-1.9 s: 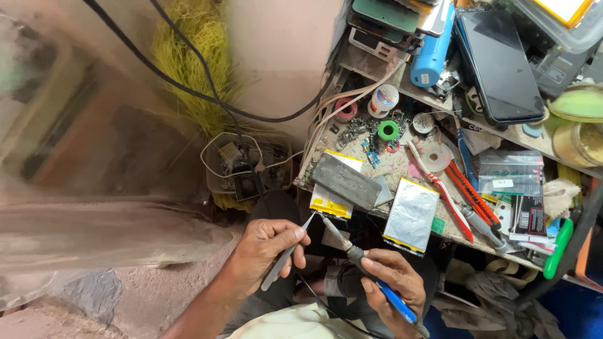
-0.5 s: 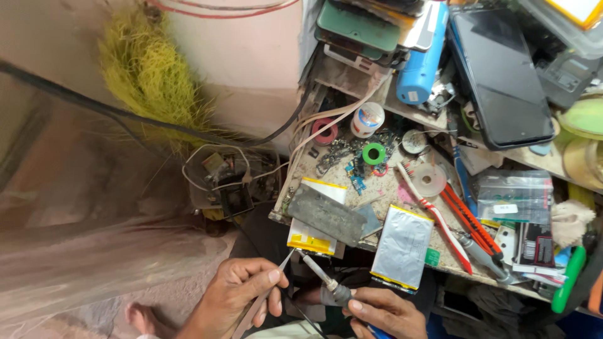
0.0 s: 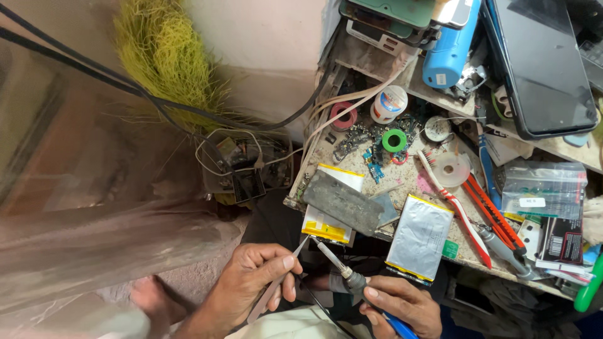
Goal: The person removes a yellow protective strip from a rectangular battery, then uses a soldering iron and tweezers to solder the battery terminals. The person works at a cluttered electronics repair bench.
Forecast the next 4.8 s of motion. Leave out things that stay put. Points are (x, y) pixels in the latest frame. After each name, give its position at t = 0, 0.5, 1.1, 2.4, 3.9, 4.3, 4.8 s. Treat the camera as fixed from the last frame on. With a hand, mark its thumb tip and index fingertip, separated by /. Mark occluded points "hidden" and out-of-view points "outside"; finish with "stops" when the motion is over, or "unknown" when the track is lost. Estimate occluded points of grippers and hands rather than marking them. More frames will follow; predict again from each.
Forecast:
blue-handled soldering iron: (369, 297) (371, 296) (376, 291) (381, 291) stops
metal tweezers: (279, 280) (280, 280) (289, 277) (299, 271) stops
left hand: (287, 258)/(297, 271) (290, 257)/(298, 271) (298, 256)/(305, 267) (307, 250)/(316, 259) (307, 247)/(316, 257) stops
right hand: (368, 305)/(369, 288) (371, 304)/(372, 286) (377, 302)/(377, 279) (377, 302)/(379, 279) stops

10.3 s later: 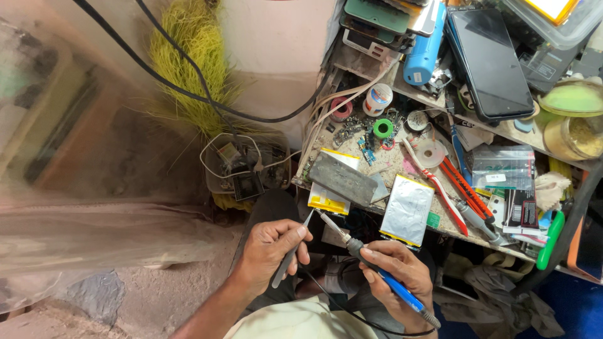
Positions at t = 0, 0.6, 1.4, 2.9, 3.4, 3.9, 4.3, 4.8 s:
metal tweezers: (293, 250) (295, 249) (295, 249) (295, 248) (297, 247) (297, 242) (298, 240) (299, 237)
left hand: (300, 229)/(308, 240) (301, 230)/(311, 238) (303, 228)/(311, 239) (303, 226)/(311, 237) (305, 227)/(313, 236) (307, 223)/(314, 232) (307, 221)/(314, 231) (308, 217)/(315, 228)

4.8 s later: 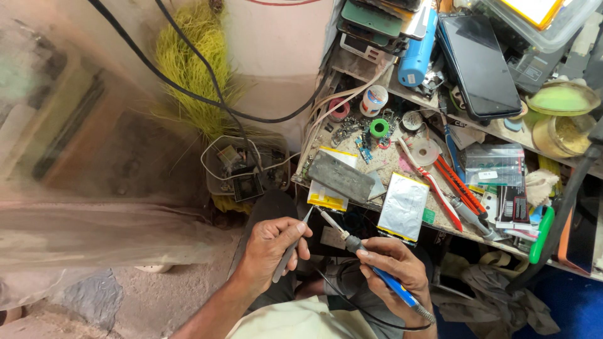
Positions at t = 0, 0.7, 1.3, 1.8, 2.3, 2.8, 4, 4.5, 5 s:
blue-handled soldering iron: (369, 258) (370, 254) (370, 253) (370, 253) (370, 252) (371, 252) (372, 251) (443, 264) (530, 280)
metal tweezers: (292, 245) (295, 242) (295, 242) (294, 242) (294, 242) (294, 240) (294, 239) (290, 235) (279, 246)
left hand: (300, 225)/(308, 236) (303, 223)/(311, 231) (302, 222)/(310, 231) (302, 222)/(311, 232) (302, 221)/(310, 232) (302, 221)/(311, 231) (301, 219)/(309, 228) (297, 216)/(305, 224) (288, 231)/(297, 237)
right hand: (365, 271)/(361, 252) (366, 267)/(363, 248) (365, 263)/(363, 246) (364, 263)/(362, 245) (364, 263)/(362, 244) (366, 263)/(363, 245) (366, 262)/(364, 245) (443, 280)/(449, 250) (501, 277)/(515, 261)

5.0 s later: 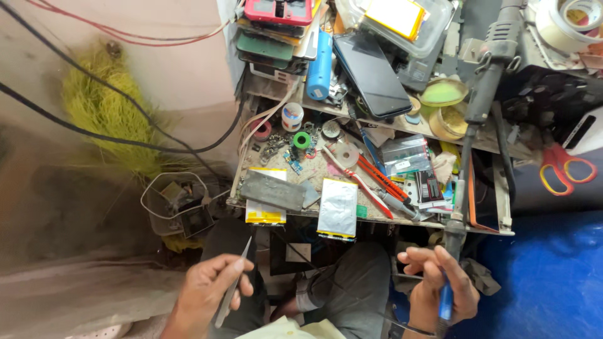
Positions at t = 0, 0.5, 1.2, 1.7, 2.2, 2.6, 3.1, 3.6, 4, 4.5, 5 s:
blue-handled soldering iron: (450, 259) (420, 189) (478, 186) (544, 178) (536, 168) (556, 229) (381, 252) (367, 258) (359, 261) (350, 265) (348, 271)
metal tweezers: (234, 282) (227, 271) (240, 261) (257, 264) (242, 265) (225, 264) (215, 271) (240, 233) (239, 228) stops
orange utility knife: (383, 179) (383, 179) (440, 179) (499, 154) (488, 149) (481, 176) (320, 238) (310, 241) (304, 242) (299, 243) (297, 245)
left hand: (240, 264)/(251, 268) (235, 263)/(244, 259) (249, 253)/(257, 251) (272, 258)/(275, 259) (254, 259)/(260, 261) (231, 254)/(241, 253) (218, 254)/(230, 256) (250, 221)/(257, 221) (255, 219)/(257, 219) stops
right hand: (428, 262)/(437, 245) (398, 193)/(406, 183) (448, 205)/(455, 192) (517, 171)/(521, 172) (510, 163)/(515, 162) (501, 208)/(522, 206) (345, 253)/(368, 243) (330, 259)/(351, 253) (323, 263)/(342, 260) (314, 264)/(329, 263) (313, 266)/(327, 270)

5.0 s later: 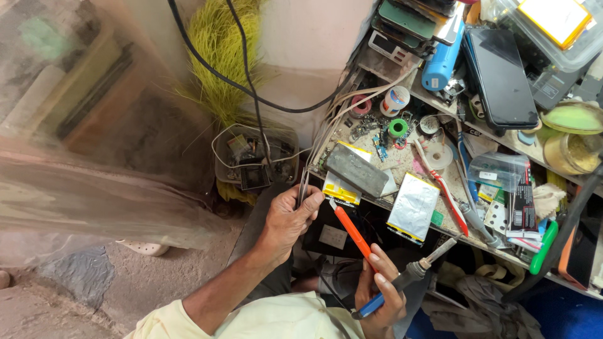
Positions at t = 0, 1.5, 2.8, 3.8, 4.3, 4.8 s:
blue-handled soldering iron: (400, 282) (413, 291) (419, 294) (508, 271) (489, 281) (392, 271)
metal tweezers: (301, 201) (298, 201) (297, 202) (294, 208) (294, 236) (301, 244)
orange utility knife: (356, 237) (369, 244) (370, 243) (467, 219) (462, 202) (462, 202)
left hand: (318, 197)/(319, 200) (316, 199)/(318, 200) (315, 199)/(317, 202) (302, 208)/(312, 204) (301, 226)/(308, 231) (312, 226)/(319, 228)
right hand: (362, 264)/(380, 272) (376, 270)/(394, 279) (379, 272)/(397, 281) (465, 245)/(484, 256) (464, 281)/(496, 267) (395, 280)/(402, 258)

